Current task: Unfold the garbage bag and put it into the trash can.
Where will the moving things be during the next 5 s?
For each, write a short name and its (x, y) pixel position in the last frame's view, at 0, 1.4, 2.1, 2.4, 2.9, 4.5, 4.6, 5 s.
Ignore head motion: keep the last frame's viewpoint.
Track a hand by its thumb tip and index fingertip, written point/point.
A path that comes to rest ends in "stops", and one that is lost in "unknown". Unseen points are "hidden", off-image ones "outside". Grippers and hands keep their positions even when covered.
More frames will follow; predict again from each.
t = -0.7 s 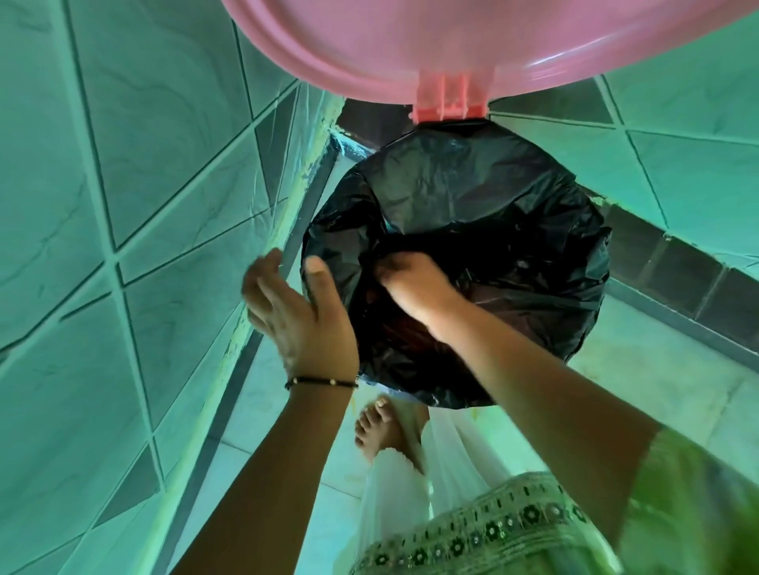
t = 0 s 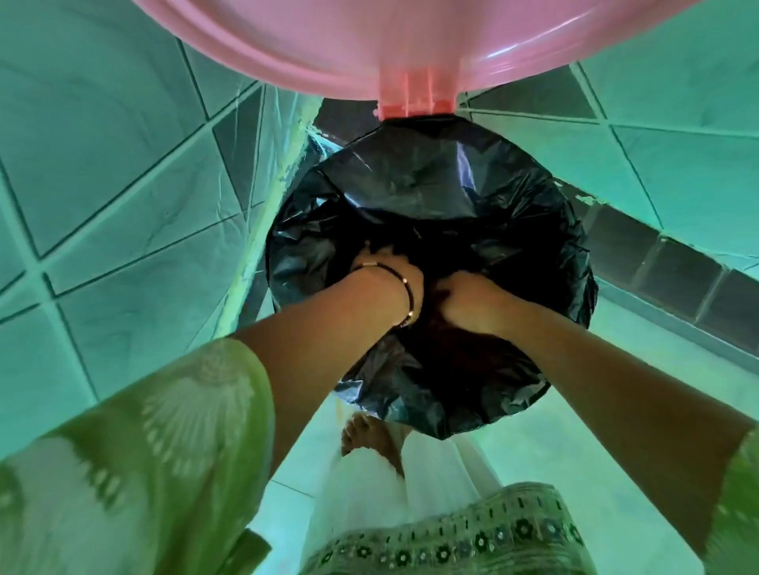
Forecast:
black garbage bag: (432, 273) (430, 272) (433, 273) (425, 273) (425, 267) (439, 320) (439, 320) hidden
pink trash can lid: (415, 26) (415, 26) (415, 26) (415, 26) (415, 26) hidden hidden (428, 280)
left hand: (407, 303)/(409, 266) (327, 211)/(306, 168) (352, 135)/(334, 125) (300, 362)/(328, 354) (319, 371)/(323, 366) unknown
right hand: (438, 304)/(432, 310) (539, 191)/(553, 150) (523, 106)/(507, 124) (555, 336)/(530, 341) (511, 359)/(516, 357) unknown

